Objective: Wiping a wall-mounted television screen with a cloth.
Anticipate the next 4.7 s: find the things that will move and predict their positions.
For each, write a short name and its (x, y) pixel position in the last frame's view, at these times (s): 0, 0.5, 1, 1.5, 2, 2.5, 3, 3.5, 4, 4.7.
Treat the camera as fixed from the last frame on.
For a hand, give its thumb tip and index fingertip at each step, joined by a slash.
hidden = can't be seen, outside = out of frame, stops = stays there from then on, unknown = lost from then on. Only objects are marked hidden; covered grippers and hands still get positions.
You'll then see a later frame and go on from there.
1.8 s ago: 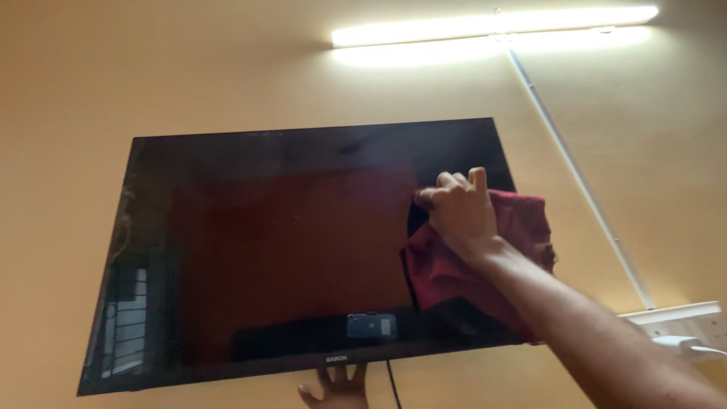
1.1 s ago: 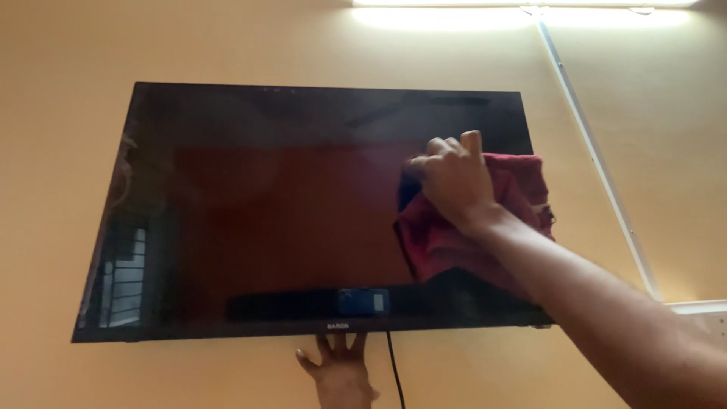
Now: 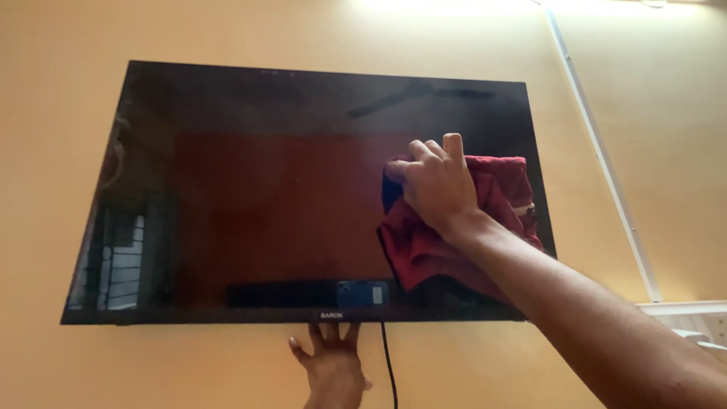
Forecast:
maroon cloth: (459, 222) (460, 223) (464, 221) (480, 223) (483, 210) (485, 203) (476, 208) (479, 212) (476, 220) (489, 216)
right hand: (408, 168)/(389, 174) (409, 172)/(390, 178) (410, 170)/(394, 176) (430, 171)/(414, 175) (421, 170)/(407, 172) (424, 170)/(409, 166) (414, 171)/(395, 169) (418, 178)/(397, 174) (419, 175)/(397, 176) (432, 170)/(412, 171)

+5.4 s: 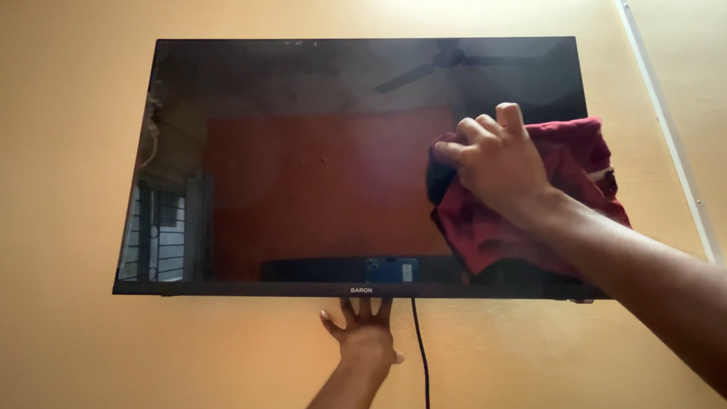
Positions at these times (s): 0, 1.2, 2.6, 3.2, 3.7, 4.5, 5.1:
maroon cloth: (526, 195) (523, 211) (542, 219) (523, 237) (531, 244) (520, 330) (544, 254)
right hand: (461, 149)/(440, 150) (453, 172)/(431, 165) (472, 178)/(451, 170) (452, 198)/(434, 190) (462, 209)/(441, 199) (435, 300)/(410, 288) (482, 205)/(460, 197)

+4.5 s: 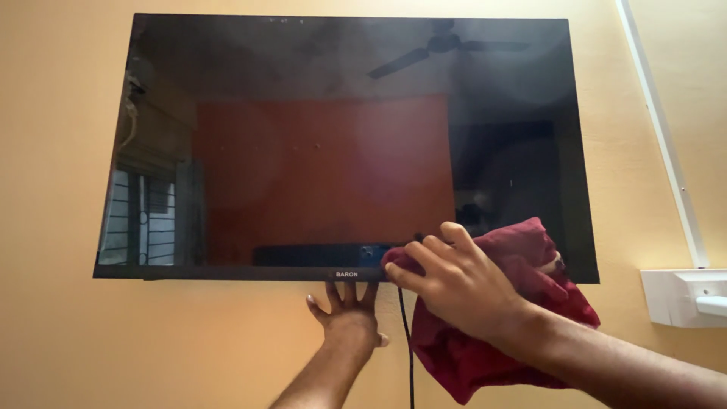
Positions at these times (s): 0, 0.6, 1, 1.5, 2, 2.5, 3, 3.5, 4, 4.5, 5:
maroon cloth: (498, 307) (526, 233) (517, 283) (518, 322) (569, 272) (557, 320) (566, 329) (593, 330) (591, 332) (566, 343) (565, 355)
left hand: (393, 344)/(376, 277) (394, 340)/(375, 280) (394, 344)/(377, 279) (395, 347)/(377, 282) (400, 347)/(380, 285) (398, 351)/(378, 290) (398, 348)/(377, 287) (401, 341)/(376, 291) (405, 332)/(375, 296) (405, 340)/(380, 286) (401, 342)/(381, 281)
right hand: (416, 277)/(391, 265) (466, 183)/(444, 175) (441, 243)/(419, 227) (440, 288)/(414, 270) (504, 219)/(480, 213) (498, 265)/(474, 253) (505, 268)/(487, 259) (528, 279)/(509, 264) (544, 277)/(520, 262) (536, 286)/(509, 271) (527, 297)/(507, 285)

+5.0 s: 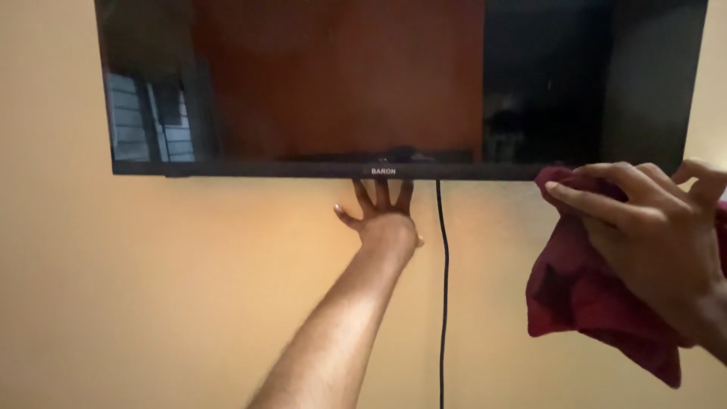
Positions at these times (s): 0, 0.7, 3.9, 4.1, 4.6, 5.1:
maroon cloth: (613, 264) (687, 280) (506, 235) (574, 181) (627, 127) (602, 145)
left hand: (427, 241)/(409, 181) (420, 242)/(403, 178) (504, 218)/(464, 179) (572, 148)/(553, 119) (598, 102)/(589, 87) (587, 118)/(586, 96)
right hand: (582, 202)/(560, 188) (678, 217)/(669, 192) (513, 240)/(502, 225) (574, 185)/(571, 167) (618, 115)/(610, 98) (597, 144)/(593, 123)

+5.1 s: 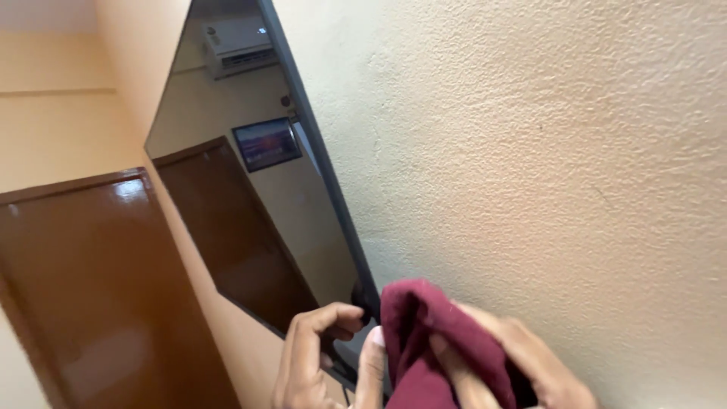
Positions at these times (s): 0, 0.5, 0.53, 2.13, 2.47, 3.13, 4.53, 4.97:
maroon cloth: (443, 347) (458, 379) (462, 381) hidden (436, 360) (463, 395) (436, 390) (439, 396)
left hand: (375, 330)/(349, 317) (390, 348)/(358, 342) (392, 351)/(360, 345) unknown
right hand: (447, 340)/(457, 304) (473, 392)/(461, 361) (475, 402)/(456, 371) unknown

